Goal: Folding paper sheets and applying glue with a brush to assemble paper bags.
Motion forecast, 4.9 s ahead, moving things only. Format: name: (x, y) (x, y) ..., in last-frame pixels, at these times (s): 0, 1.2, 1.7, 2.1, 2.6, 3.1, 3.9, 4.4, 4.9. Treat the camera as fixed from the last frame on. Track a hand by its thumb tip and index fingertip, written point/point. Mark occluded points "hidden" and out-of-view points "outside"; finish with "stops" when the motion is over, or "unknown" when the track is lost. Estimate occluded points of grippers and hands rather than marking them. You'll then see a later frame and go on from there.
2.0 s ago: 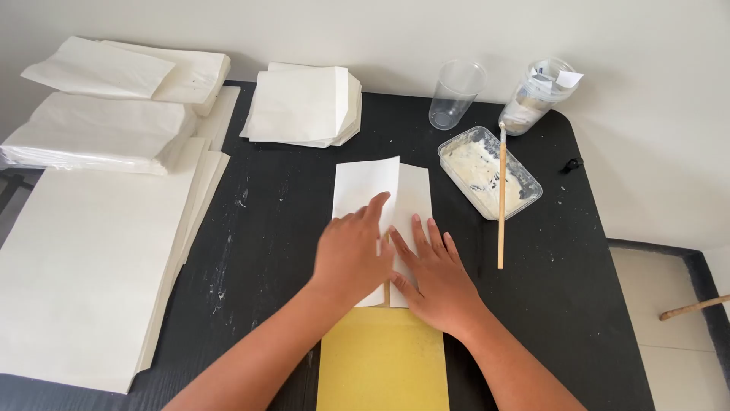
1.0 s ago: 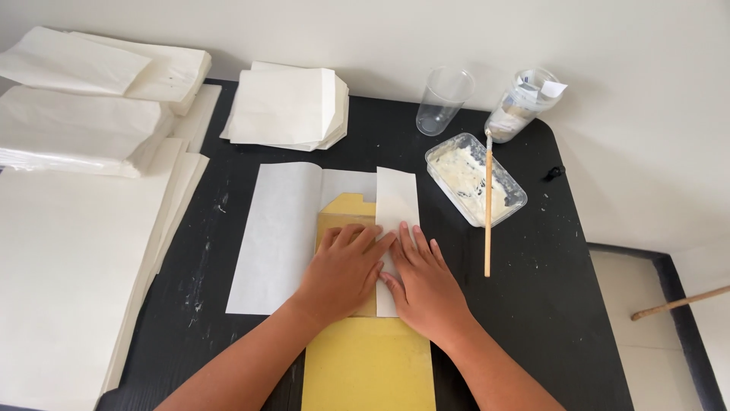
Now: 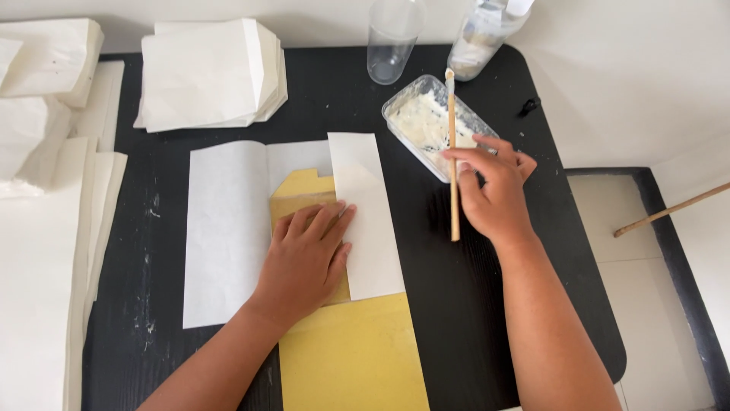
long wooden glue brush: (453, 155) (590, 137) (570, 133) (591, 132) (595, 142) (598, 133) (577, 133) (573, 134) (563, 140)
clear plastic tub of white glue: (438, 128) (438, 128) (434, 134) (435, 135) (435, 135) (435, 135) (439, 131) (431, 146) (427, 143)
right hand: (465, 167)/(444, 157) (515, 139)/(507, 137) (496, 142)/(491, 144) (525, 139)/(515, 141) (540, 140)/(531, 138) (521, 141)/(514, 140) (495, 144)/(489, 146) (491, 149)/(481, 148) (479, 152)/(478, 149)

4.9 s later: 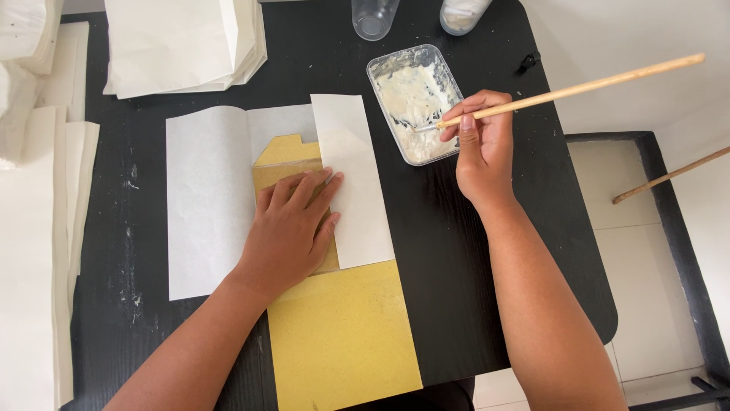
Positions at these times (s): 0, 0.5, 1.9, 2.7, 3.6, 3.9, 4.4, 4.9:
long wooden glue brush: (561, 94) (569, 80) (568, 80) (495, 121) (371, 106) (359, 115) (260, 151) (270, 176)
creased white paper sheet: (281, 192) (281, 192) (281, 192) (281, 192) (267, 191) stops
left hand: (334, 217)/(340, 184) (334, 216)/(339, 183) (334, 217)/(339, 183) (339, 227)/(328, 178) (235, 203)/(232, 165) (186, 178)/(184, 151) stops
right hand: (471, 111)/(470, 108) (478, 109)/(479, 104) (464, 109)/(470, 104) (405, 151)/(419, 142) (312, 124)/(322, 118) (284, 147)/(300, 139) (181, 222)/(196, 192) (193, 208)/(207, 198)

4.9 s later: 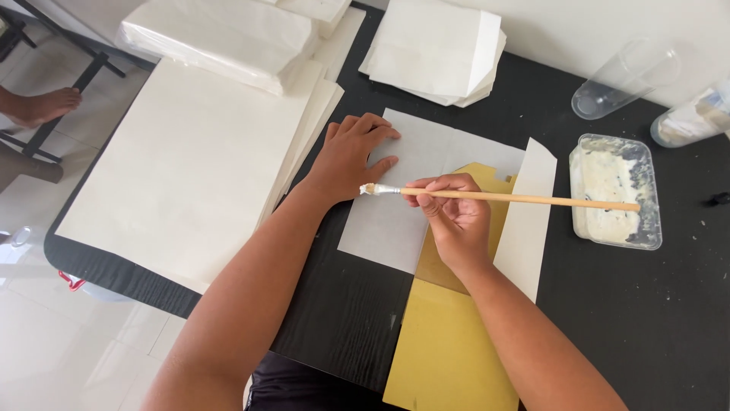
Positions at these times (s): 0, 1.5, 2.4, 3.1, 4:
long wooden glue brush: (500, 198) (469, 226) (478, 218) (470, 219) (478, 197)
left hand: (393, 160)/(395, 139) (392, 157)/(395, 140) (383, 151)/(394, 140) (383, 149)/(395, 141) (372, 140)/(397, 140)
right hand: (418, 192)/(430, 189) (378, 242)/(387, 239) (388, 216)/(395, 214) (382, 233)/(386, 231) (390, 233)/(396, 233)

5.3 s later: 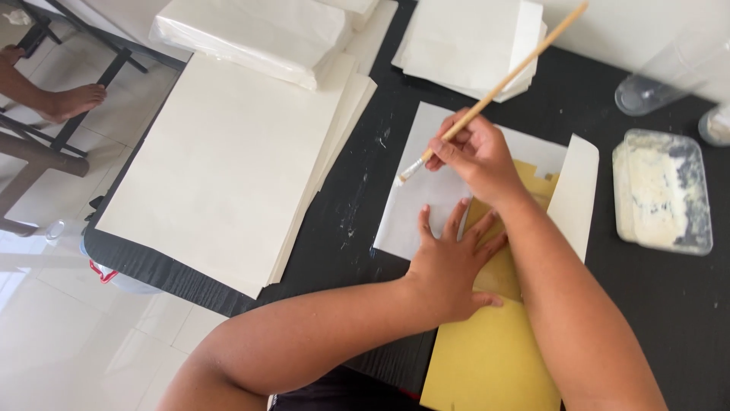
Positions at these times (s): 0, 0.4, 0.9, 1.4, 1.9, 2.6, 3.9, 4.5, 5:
long wooden glue brush: (493, 94) (481, 104) (495, 96) (521, 91) (554, 95) (541, 112) (547, 114) (540, 108) (535, 113)
left hand: (501, 301)/(502, 236) (502, 301)/(505, 230) (501, 303)/(484, 219) stops
right hand: (432, 143)/(439, 134) (427, 151)/(436, 146) (434, 143)/(440, 139) (449, 127)/(457, 127) (465, 121)/(471, 118) (448, 137)/(453, 135) (458, 126)/(463, 127) (454, 125)/(461, 125) (448, 135)/(449, 135)

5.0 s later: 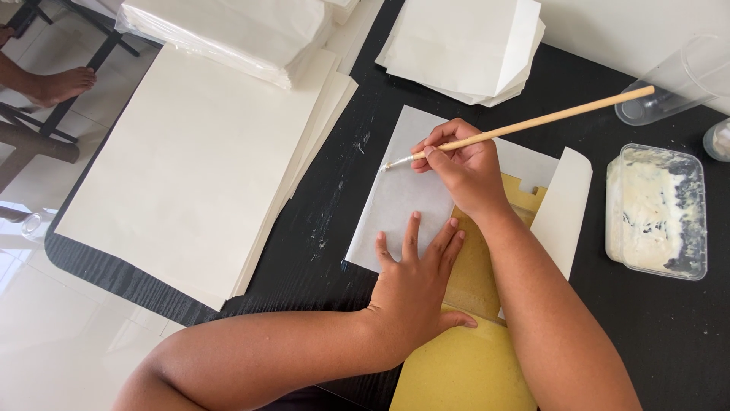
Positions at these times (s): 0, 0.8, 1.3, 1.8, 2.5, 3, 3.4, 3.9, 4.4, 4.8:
long wooden glue brush: (518, 127) (516, 125) (537, 133) (556, 146) (528, 102) (513, 99) (518, 102) (533, 104) (530, 100) (523, 88)
left hand: (475, 325)/(459, 231) (476, 325)/(459, 231) (473, 303)/(457, 216) (471, 296)/(463, 212) (472, 294)/(463, 213) (473, 294)/(463, 212) stops
right hand: (425, 146)/(426, 146) (421, 147)/(421, 145) (463, 120)/(471, 112) (461, 127)/(476, 113) (423, 117)/(437, 101) (424, 139)/(436, 110) (426, 143)/(436, 120) (436, 124)/(453, 96) (433, 129)/(443, 106) (437, 102)/(449, 88)

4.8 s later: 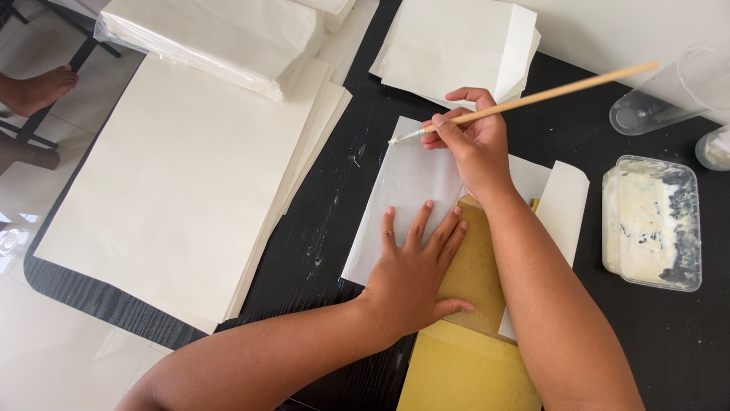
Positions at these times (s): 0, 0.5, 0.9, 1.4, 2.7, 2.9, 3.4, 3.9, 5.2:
long wooden glue brush: (522, 102) (533, 106) (529, 107) (541, 111) (535, 108) (535, 97) (537, 113) (544, 106) (543, 133)
right hand: (435, 115)/(447, 101) (440, 110)/(451, 115) (436, 121)/(449, 114) (441, 114)/(453, 108) (448, 108)/(457, 110) (454, 102)/(460, 108) (448, 102)/(455, 107) (451, 101)/(461, 98) (444, 122)/(440, 128)

